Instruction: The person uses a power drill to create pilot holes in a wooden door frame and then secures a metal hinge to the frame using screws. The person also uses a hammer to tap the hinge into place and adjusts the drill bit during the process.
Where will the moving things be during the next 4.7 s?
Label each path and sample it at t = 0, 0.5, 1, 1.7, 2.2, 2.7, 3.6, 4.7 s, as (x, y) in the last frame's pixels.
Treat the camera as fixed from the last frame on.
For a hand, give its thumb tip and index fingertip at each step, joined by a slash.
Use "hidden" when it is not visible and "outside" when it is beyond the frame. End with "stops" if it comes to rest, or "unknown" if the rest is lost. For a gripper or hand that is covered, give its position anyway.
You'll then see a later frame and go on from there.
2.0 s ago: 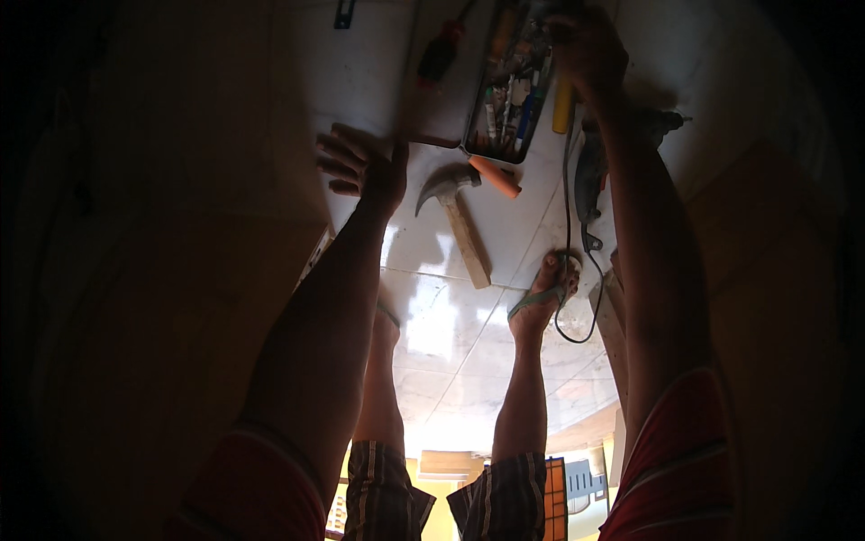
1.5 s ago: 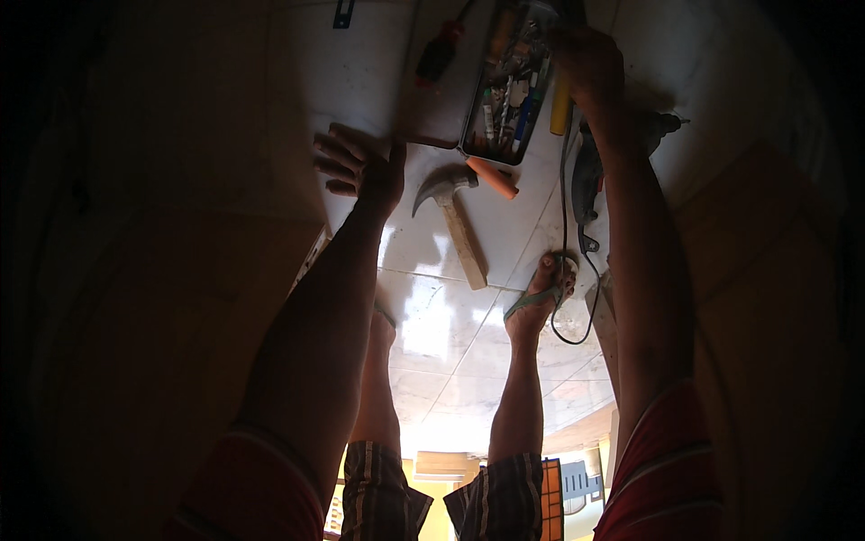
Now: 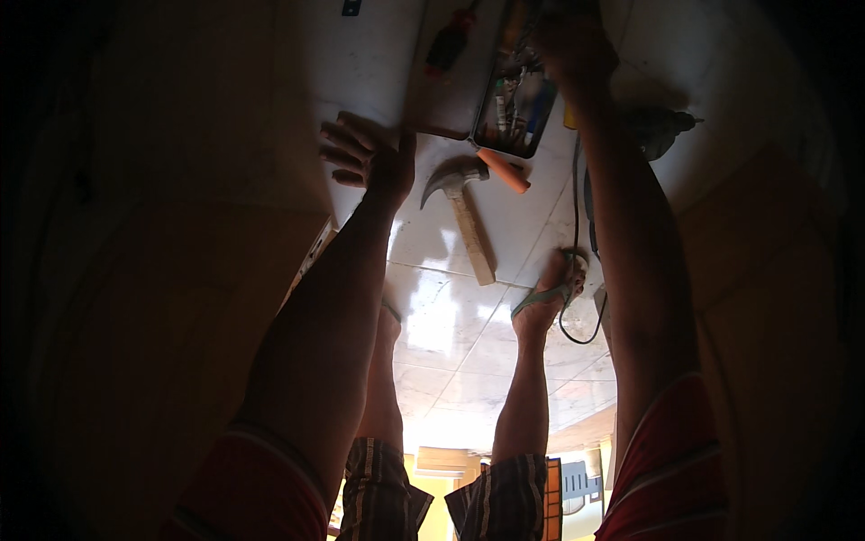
dark corded power drill: (641, 135) (641, 135) (641, 135) (641, 135) (628, 133) (651, 179) hidden hidden
dark metal hinge plate: (351, 7) (351, 7) (351, 7) outside outside outside outside hidden
left hand: (416, 129)/(336, 120) (414, 127)/(336, 119) (392, 120)/(449, 108) (440, 122)/(523, 138) outside (389, 37)/(374, 39) outside unknown
right hand: (544, 22)/(555, 30) (523, 31)/(541, 31) (527, 118)/(527, 105) (591, 193)/(609, 159) (621, 107)/(654, 116) (654, 174)/(644, 163) unknown

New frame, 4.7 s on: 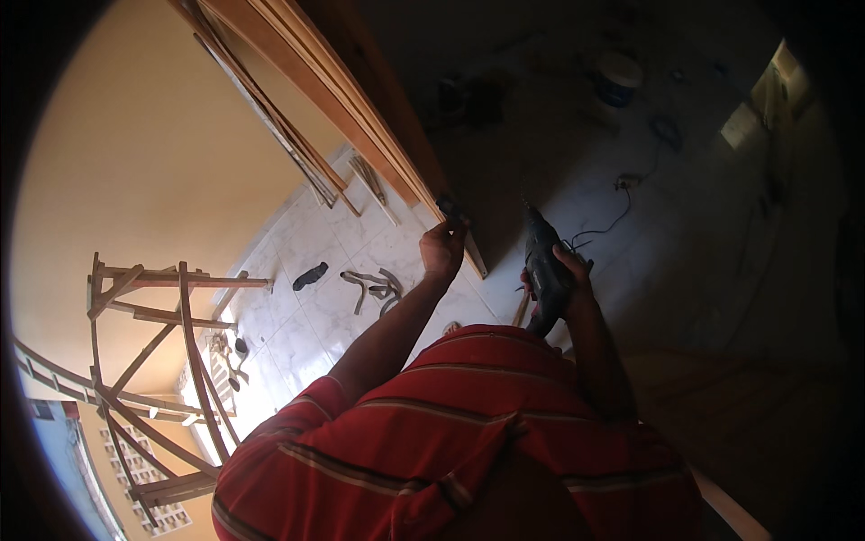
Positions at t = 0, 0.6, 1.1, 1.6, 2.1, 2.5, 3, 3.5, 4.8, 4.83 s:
dark corded power drill: (546, 265) (523, 269) (514, 268) (505, 258) (507, 258) (510, 259) (511, 260) (514, 257) (520, 263) (520, 264)
left hand: (466, 223)/(462, 227) (467, 221)/(462, 226) (461, 219)/(458, 226) (460, 220)/(458, 226) (459, 231)/(456, 240) (452, 273)/(462, 268) (451, 254)/(458, 249) (463, 222)/(475, 218) (456, 201)/(462, 192) (456, 201)/(462, 193)
right hand: (556, 249)/(532, 259) (514, 313)/(535, 252) (518, 320)/(533, 251) (513, 310)/(521, 244) (515, 308)/(519, 243) (516, 307)/(519, 243) (516, 303)/(517, 244) (520, 299)/(516, 251) (529, 303)/(523, 259) (530, 304)/(524, 261)

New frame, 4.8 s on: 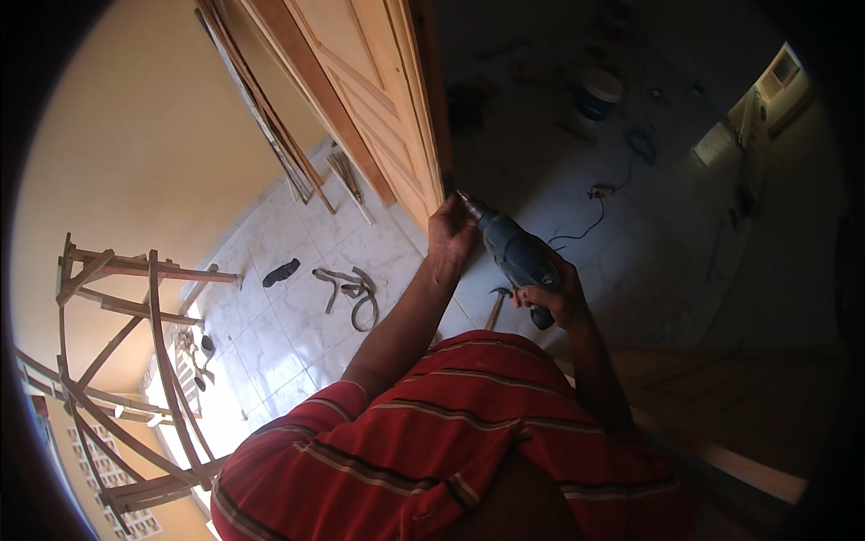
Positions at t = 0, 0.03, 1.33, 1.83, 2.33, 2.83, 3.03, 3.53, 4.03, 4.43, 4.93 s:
right hand: (529, 290)/(522, 250) (530, 291)/(522, 251) (533, 290)/(523, 247) (538, 285)/(529, 262) (536, 288)/(523, 270) (533, 288)/(522, 264) (536, 288)/(523, 265) (544, 299)/(529, 270) (539, 289)/(526, 266) (537, 287)/(523, 264) (524, 290)/(519, 260)

